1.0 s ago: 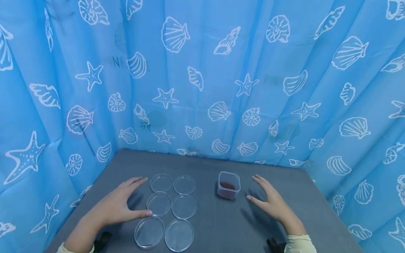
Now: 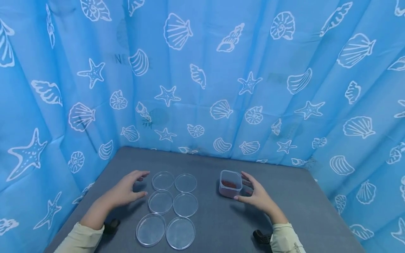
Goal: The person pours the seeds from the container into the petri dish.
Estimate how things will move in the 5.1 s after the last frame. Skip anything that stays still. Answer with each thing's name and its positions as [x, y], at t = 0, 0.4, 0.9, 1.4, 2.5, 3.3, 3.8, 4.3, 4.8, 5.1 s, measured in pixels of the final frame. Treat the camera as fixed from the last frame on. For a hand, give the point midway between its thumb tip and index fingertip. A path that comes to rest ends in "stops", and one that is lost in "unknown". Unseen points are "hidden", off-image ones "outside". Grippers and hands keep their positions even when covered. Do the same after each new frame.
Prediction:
clear square plastic seed container: [230, 184] [230, 184] [230, 183] [230, 183] [211, 169] [187, 165] [180, 166] [177, 166] [174, 167] [173, 167]
left hand: [154, 183] [159, 178] [162, 178] stops
right hand: [243, 184] [242, 184] [240, 182] [240, 182] [220, 170] [196, 164] [188, 165] [184, 165] [182, 165] [179, 165]

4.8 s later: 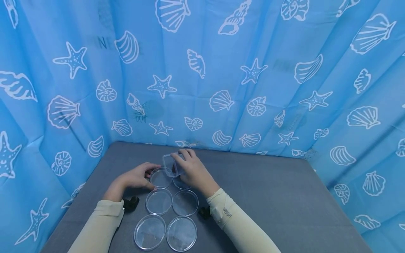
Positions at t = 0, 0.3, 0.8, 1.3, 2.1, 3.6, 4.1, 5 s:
clear square plastic seed container: [172, 165] [171, 165] [169, 165] [169, 165] [171, 164] [247, 177] [252, 180] [252, 180]
right hand: [180, 163] [178, 162] [175, 163] [174, 163] [177, 162] [257, 177] [261, 177] [204, 184]

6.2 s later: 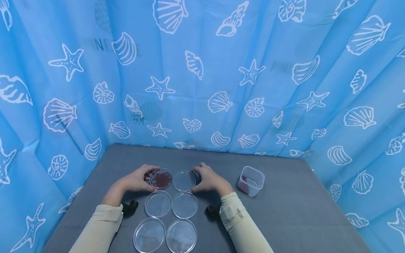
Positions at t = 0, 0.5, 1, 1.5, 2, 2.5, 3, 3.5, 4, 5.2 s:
clear round petri dish lid: [185, 181] [185, 180] [185, 181] [196, 166] [200, 163] [187, 173] [169, 177] [162, 177] stops
right hand: [193, 182] [192, 181] [193, 181] [203, 164] [202, 160] [188, 174] [177, 181] [168, 181] [165, 183] [242, 178]

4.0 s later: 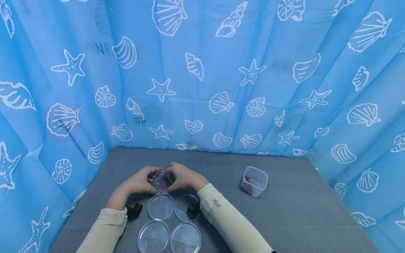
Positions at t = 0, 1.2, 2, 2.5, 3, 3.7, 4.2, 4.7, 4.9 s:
clear square plastic seed container: [254, 181] [254, 181] [254, 181] [255, 180] [254, 180] [235, 180] [220, 178] [207, 179] [201, 180]
left hand: [165, 181] [157, 182] [154, 199] [160, 204] stops
right hand: [168, 185] [244, 179] [265, 178] [267, 181] [265, 181] [244, 180] [229, 179] [216, 178] [210, 179]

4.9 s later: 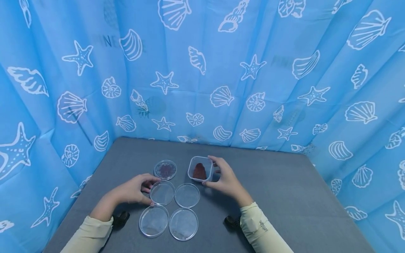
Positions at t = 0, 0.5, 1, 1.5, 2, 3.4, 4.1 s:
clear square plastic seed container: [201, 170] [186, 173] [179, 176] [175, 175] [173, 176] [173, 176] [176, 175]
right hand: [209, 170] [193, 172] [185, 176] [180, 176] [177, 176] [177, 176] [182, 175]

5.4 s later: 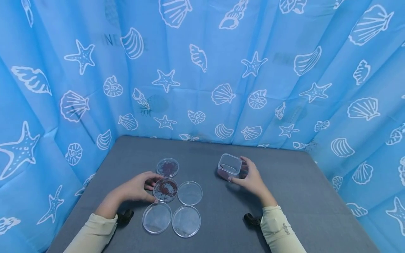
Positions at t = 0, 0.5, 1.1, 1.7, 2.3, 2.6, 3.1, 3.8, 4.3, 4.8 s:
clear round petri dish lid: [190, 193] [190, 193] [190, 193] [191, 193] [191, 193] [193, 190] [198, 176] [202, 173] [199, 176] [192, 181]
right hand: [240, 167] [213, 181] [200, 193] [199, 193] [199, 193] [201, 188] [204, 174] [207, 170] [201, 173] [193, 183]

